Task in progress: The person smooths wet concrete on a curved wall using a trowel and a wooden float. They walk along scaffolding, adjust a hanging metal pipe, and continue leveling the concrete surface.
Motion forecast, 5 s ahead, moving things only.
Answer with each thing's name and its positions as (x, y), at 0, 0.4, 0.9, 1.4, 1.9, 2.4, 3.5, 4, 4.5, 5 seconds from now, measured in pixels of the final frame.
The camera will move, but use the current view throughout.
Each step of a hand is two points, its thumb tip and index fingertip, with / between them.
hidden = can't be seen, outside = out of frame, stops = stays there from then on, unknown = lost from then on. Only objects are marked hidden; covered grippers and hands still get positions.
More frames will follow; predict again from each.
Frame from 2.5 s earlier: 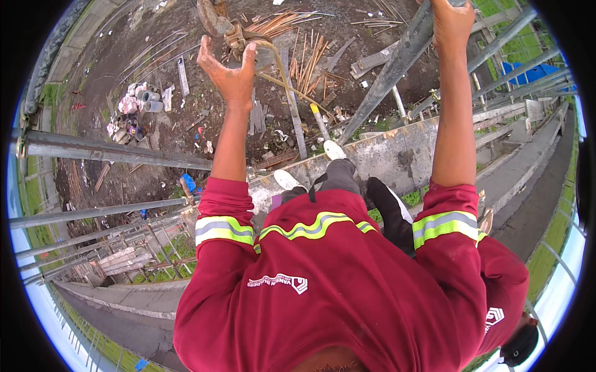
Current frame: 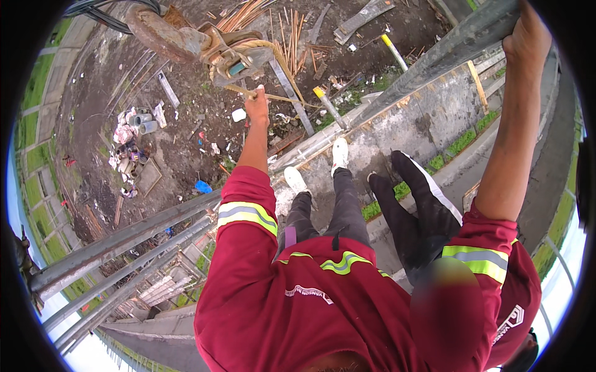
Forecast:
left hand: (261, 89)/(259, 90) (268, 107)/(249, 108) (446, 60)/outside (434, 4)/outside outside outside (473, 45)/(467, 36) (520, 86)/(517, 82) (525, 96)/(522, 93) (535, 130)/(536, 130)

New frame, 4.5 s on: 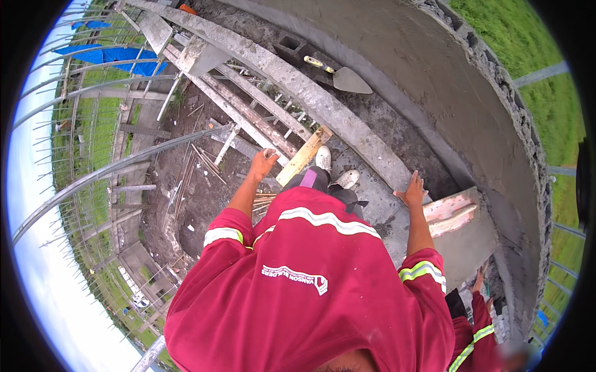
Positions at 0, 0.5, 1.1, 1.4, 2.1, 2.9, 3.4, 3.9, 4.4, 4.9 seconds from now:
pointed metal trowel: (344, 78) (344, 78) (347, 84) (375, 105) (390, 126) (341, 77) (297, 48) (278, 4) (310, 9) (322, 31)
rectangular wooden float: (451, 214) (451, 214) (451, 214) (453, 212) (422, 192) (391, 172) (386, 190) (380, 195) (375, 194) (372, 192)
left hand: (278, 157)/(274, 154) (312, 88)/(307, 79) (317, 78)/(321, 70) (341, 108)/(342, 101) (360, 125)/(360, 117) (328, 82)/(329, 72) (288, 49)/(286, 43) (257, 8)/(257, 8) (284, 11)/(285, 4) (297, 33)/(299, 24)
right hand: (395, 195)/(417, 171) (392, 195)/(416, 172) (378, 173)/(401, 180) (439, 214)/(443, 228) (417, 199)/(422, 206) (389, 179)/(396, 185) (394, 200)/(395, 189) (388, 203)/(388, 192) (380, 203)/(381, 192) (375, 204)/(377, 192)

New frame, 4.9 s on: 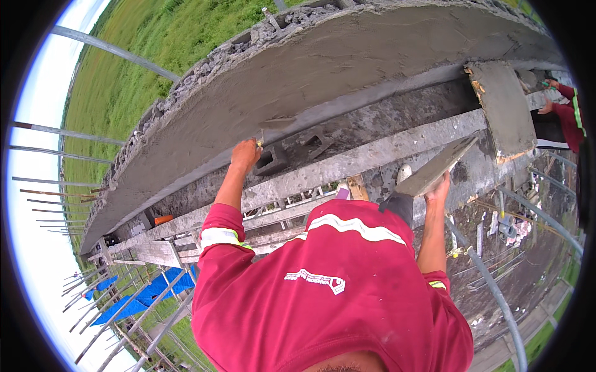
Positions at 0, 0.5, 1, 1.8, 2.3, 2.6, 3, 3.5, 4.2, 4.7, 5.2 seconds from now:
pointed metal trowel: (272, 126) (280, 129) (264, 129) (318, 80) (388, 143) (422, 135) (430, 132) (432, 133) (435, 136) hidden hidden
rectangular wooden float: (436, 166) (434, 173) (435, 173) (438, 173) (428, 147) (449, 137) (449, 125) (445, 120) (450, 119) hidden hidden
left hand: (261, 149)/(253, 143) (280, 139)/(272, 133) (260, 142)/(252, 137) (316, 97)/(306, 98) (371, 166)/(369, 164) (418, 148)/(416, 148) (430, 146)/(421, 137) (433, 143)/(420, 138) (359, 169)/(338, 147) (308, 166)/(294, 165) (366, 249)/(371, 250)
right hand: (447, 169)/(437, 161) (443, 175)/(435, 167) (444, 175)/(436, 172) (447, 175)/(439, 172) (436, 153)/(446, 152) (450, 139)/(456, 136) (454, 132)/(455, 124) (450, 129)/(453, 116) outside outside (268, 6)/(279, 7)

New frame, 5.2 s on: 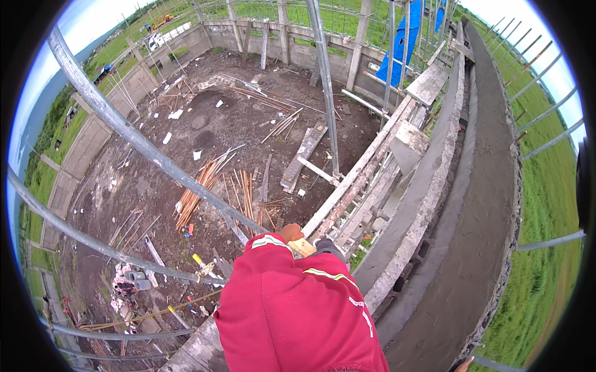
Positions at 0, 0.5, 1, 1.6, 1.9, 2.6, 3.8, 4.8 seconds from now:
left hand: (304, 235)/(296, 235) (307, 238)/(303, 238) (296, 244)/(291, 241) (297, 231)/(295, 231) (316, 137)/(312, 133) (297, 18)/(280, 24) (276, 22)/(255, 30) (265, 28)/(257, 35)
right hand: (478, 347)/(469, 351) (471, 356)/(463, 359) (472, 356)/(462, 361) (473, 357)/(465, 361) (471, 362)/(464, 367) outside (479, 185)/(485, 177) unknown

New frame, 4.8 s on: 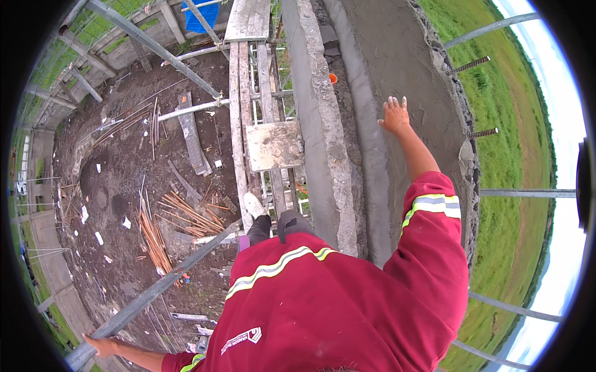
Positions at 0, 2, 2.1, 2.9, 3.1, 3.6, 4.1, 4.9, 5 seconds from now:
left hand: (84, 334)/(87, 333) (95, 340)/(103, 338) (95, 338)/(103, 337) (83, 306)/(83, 317) (159, 305)/(158, 308) (340, 287)/(347, 290) (339, 296)/(357, 299) stops

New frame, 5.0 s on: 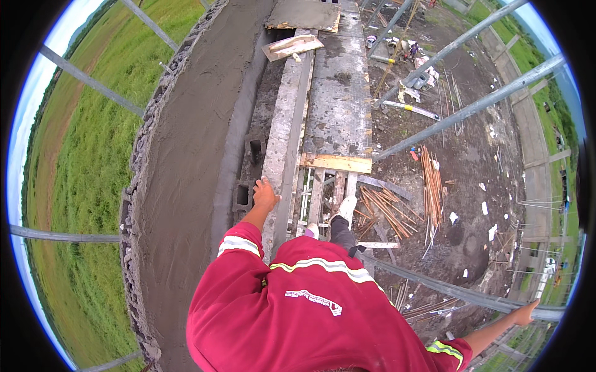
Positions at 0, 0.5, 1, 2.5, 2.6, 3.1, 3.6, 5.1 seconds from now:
left hand: (279, 199)/(262, 178) (278, 198)/(261, 177) (284, 197)/(267, 178) (237, 188)/(224, 189) (258, 200)/(239, 200) (281, 240)/(256, 233) (278, 242)/(255, 233) (275, 198)/(256, 185)
right hand: (539, 296)/(530, 315) (536, 298)/(528, 315) (540, 271)/(533, 291) (522, 264)/(516, 279) (521, 267)/(515, 283) (522, 278)/(515, 293) (525, 291)/(518, 306) (517, 295)/(509, 314)

